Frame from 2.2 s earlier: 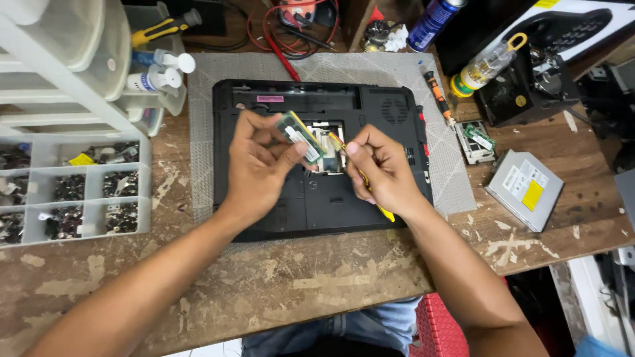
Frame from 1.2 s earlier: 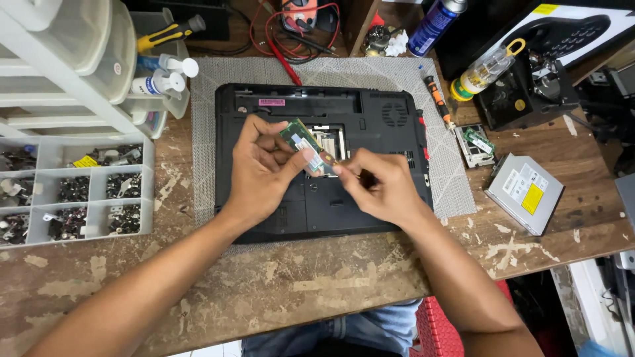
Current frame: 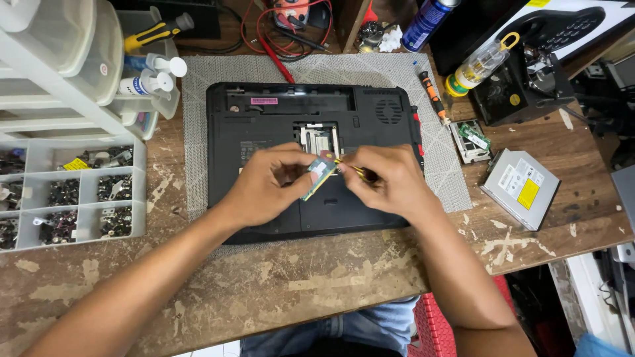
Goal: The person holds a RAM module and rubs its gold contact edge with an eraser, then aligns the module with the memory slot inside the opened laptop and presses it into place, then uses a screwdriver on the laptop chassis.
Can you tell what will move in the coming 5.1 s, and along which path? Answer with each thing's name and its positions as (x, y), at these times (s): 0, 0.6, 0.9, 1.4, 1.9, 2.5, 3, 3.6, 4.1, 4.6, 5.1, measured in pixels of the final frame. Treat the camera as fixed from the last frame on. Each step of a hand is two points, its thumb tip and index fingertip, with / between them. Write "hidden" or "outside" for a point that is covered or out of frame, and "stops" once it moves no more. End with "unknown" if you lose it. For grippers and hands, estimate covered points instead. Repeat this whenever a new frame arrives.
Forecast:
green RAM module: (317, 178) (316, 167) (321, 173) (308, 166) (305, 162) (304, 159) (315, 174) (320, 173) (318, 179) (316, 171) (305, 162)
small yellow-handled brush: (361, 173) (360, 173) (360, 172) (368, 164) (376, 165) (374, 167) (359, 174) (380, 162) (365, 172) (374, 165) (378, 163)
left hand: (312, 180)/(323, 163) (317, 167)/(322, 150) (316, 183)/(323, 167) (313, 169)/(316, 157) (315, 166)/(316, 149) (309, 170)/(291, 136) (319, 185)/(303, 152) (317, 178)/(322, 153) (317, 180)/(327, 162) (313, 173)/(321, 154) (311, 167)/(312, 149)
right hand: (341, 167)/(344, 172) (341, 167)/(350, 176) (337, 164)/(343, 172) (348, 159)/(356, 167) (356, 161)/(355, 163) (354, 162)/(357, 168) (335, 168)/(341, 175) (363, 154)/(365, 162) (346, 168)/(345, 174) (353, 158)/(354, 165) (358, 157)/(355, 163)

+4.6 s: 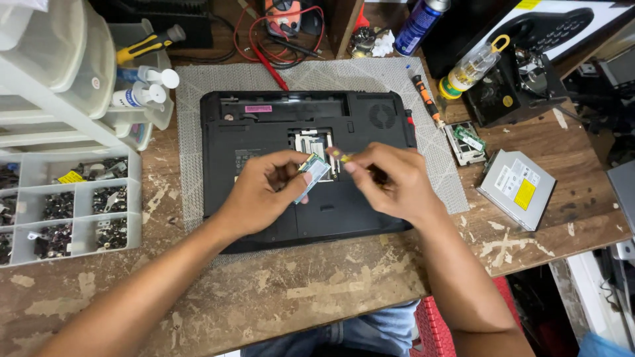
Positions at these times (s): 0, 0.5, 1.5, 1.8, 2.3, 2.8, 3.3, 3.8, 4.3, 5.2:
green RAM module: (312, 178) (301, 169) (299, 168) (301, 168) (308, 177) (309, 177) (308, 178) (312, 187) (306, 179) (292, 146)
small yellow-handled brush: (369, 171) (373, 169) (359, 168) (355, 167) (350, 167) (344, 178) (365, 164) (352, 172) (366, 166) (399, 156)
left hand: (309, 180)/(316, 160) (306, 174)/(307, 156) (308, 182)/(310, 166) (311, 179)/(314, 168) (316, 189)/(317, 186) (314, 194)/(315, 178) (316, 174)/(315, 193) (322, 185)/(311, 202) (313, 174)/(325, 181) (293, 155)/(297, 134)
right hand: (348, 165)/(349, 171) (353, 163)/(350, 169) (335, 162)/(335, 166) (331, 159)/(337, 168) (330, 157)/(332, 166) (321, 172)/(325, 179) (341, 157)/(346, 162) (329, 164)/(332, 170) (343, 160)/(349, 166) (388, 133)/(390, 133)

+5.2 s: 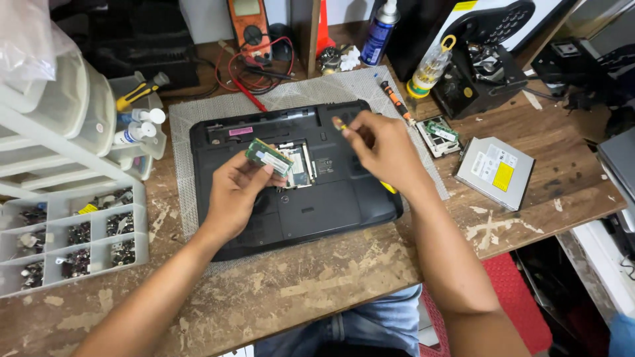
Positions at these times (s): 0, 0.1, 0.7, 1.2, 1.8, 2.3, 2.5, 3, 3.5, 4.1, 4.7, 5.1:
green RAM module: (270, 159) (272, 158) (293, 184) (295, 178) (442, 141) stops
small yellow-handled brush: (363, 155) (349, 146) (315, 172) (408, 168) (401, 165) stops
red and black screwdriver: (384, 134) (384, 134) (384, 134) (384, 134) (384, 134) (384, 134) (384, 134) (384, 134) (384, 134) (383, 137) (346, 151) (310, 167)
left hand: (268, 166)/(271, 148) (271, 167)/(270, 144) (291, 196)/(289, 174) (298, 174)/(301, 168) (443, 146)/(446, 125) (425, 155)/(441, 132) (395, 156)/(410, 141) (285, 173)/(289, 167) (282, 191)/(283, 187) (303, 252)/(313, 186) (264, 189)/(281, 180) (254, 190)/(264, 186)
right hand: (348, 136)/(351, 136) (337, 142)/(337, 142) (304, 170)/(310, 178) (396, 136)/(398, 133) (468, 145)/(465, 138) (470, 136)/(467, 127) (458, 140)/(451, 132) (342, 175)/(335, 170) (332, 165)/(330, 163) (389, 143)/(384, 121) (341, 154)/(360, 103) (312, 178)/(331, 135)

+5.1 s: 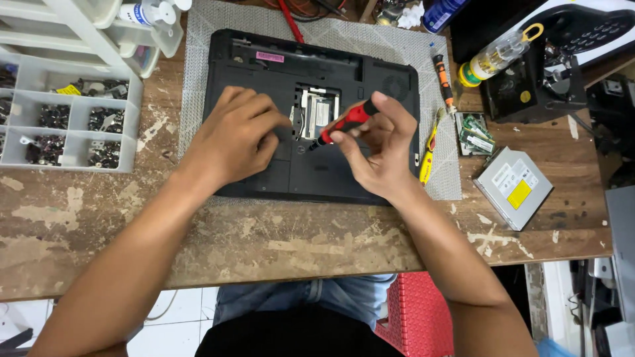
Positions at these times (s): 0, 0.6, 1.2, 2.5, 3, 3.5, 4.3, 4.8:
red and black screwdriver: (344, 123) (328, 122) (318, 116) (331, 109) (315, 122) (319, 119) (313, 121) (313, 121)
left hand: (271, 130)/(284, 129) (264, 123)/(278, 122) (267, 126)/(280, 127) (334, 121)/(351, 93) (331, 136)/(336, 109) (321, 133)/(331, 110) (333, 143)/(317, 105) (335, 147)/(321, 107)
right hand: (340, 136)/(385, 94) (323, 135)/(357, 95) (304, 129)/(327, 87) (325, 132)/(340, 71) (310, 144)/(301, 144) (318, 135)/(298, 139) (311, 142)/(319, 139) (305, 145)/(309, 135)

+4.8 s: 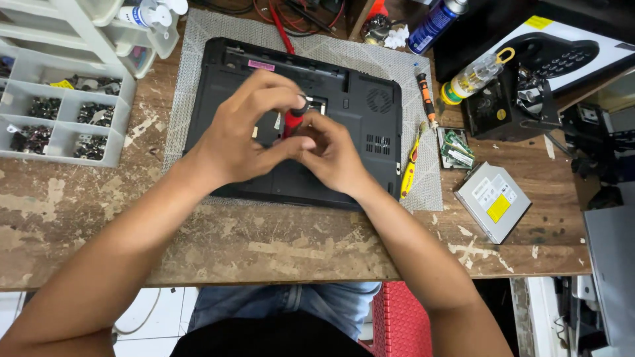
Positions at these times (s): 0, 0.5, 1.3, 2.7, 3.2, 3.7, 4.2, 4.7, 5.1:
red and black screwdriver: (293, 120) (285, 118) (298, 108) (290, 121) (294, 120) (292, 115) (297, 120) stops
left hand: (311, 143)/(298, 103) (304, 131)/(282, 99) (299, 131)/(306, 87) (308, 140)/(299, 103) (300, 137)/(302, 100) (298, 133)/(297, 99) (289, 134)/(308, 107) (304, 145)/(301, 106) (309, 142)/(299, 106)

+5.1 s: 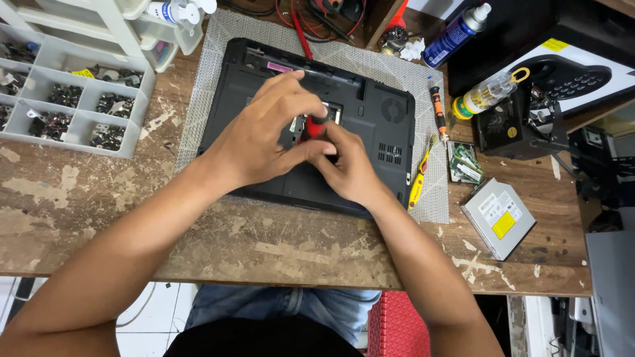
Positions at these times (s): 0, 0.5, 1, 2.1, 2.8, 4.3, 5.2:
red and black screwdriver: (314, 127) (312, 119) (310, 114) (312, 121) (308, 129) (309, 113) (310, 108)
left hand: (329, 147)/(323, 111) (325, 137)/(319, 105) (323, 128)/(316, 100) (328, 143)/(327, 102) (328, 141)/(323, 112) (316, 124)/(323, 91) (308, 122)/(322, 90)
right hand: (306, 146)/(310, 144) (299, 227)/(300, 138) (303, 215)/(301, 149) (289, 176)/(299, 142) (321, 138)/(316, 124) (317, 142)/(310, 130) (338, 132)/(349, 134)

